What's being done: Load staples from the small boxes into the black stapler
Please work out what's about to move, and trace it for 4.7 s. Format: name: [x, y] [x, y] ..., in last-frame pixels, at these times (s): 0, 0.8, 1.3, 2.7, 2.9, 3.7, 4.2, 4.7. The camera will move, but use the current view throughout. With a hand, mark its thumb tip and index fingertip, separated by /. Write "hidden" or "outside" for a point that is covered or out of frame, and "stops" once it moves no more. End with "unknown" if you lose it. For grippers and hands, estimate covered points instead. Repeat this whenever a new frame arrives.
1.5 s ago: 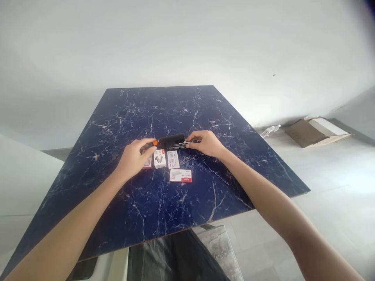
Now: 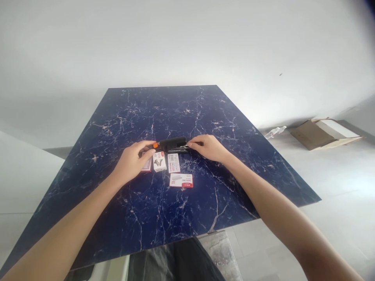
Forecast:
right hand: [191, 143]/[187, 146] [192, 149]/[189, 150] [193, 149]/[187, 150] [194, 139]/[190, 136] [187, 152]/[191, 152] [206, 140]/[201, 140] [202, 137]/[204, 138] [191, 147]/[188, 139]

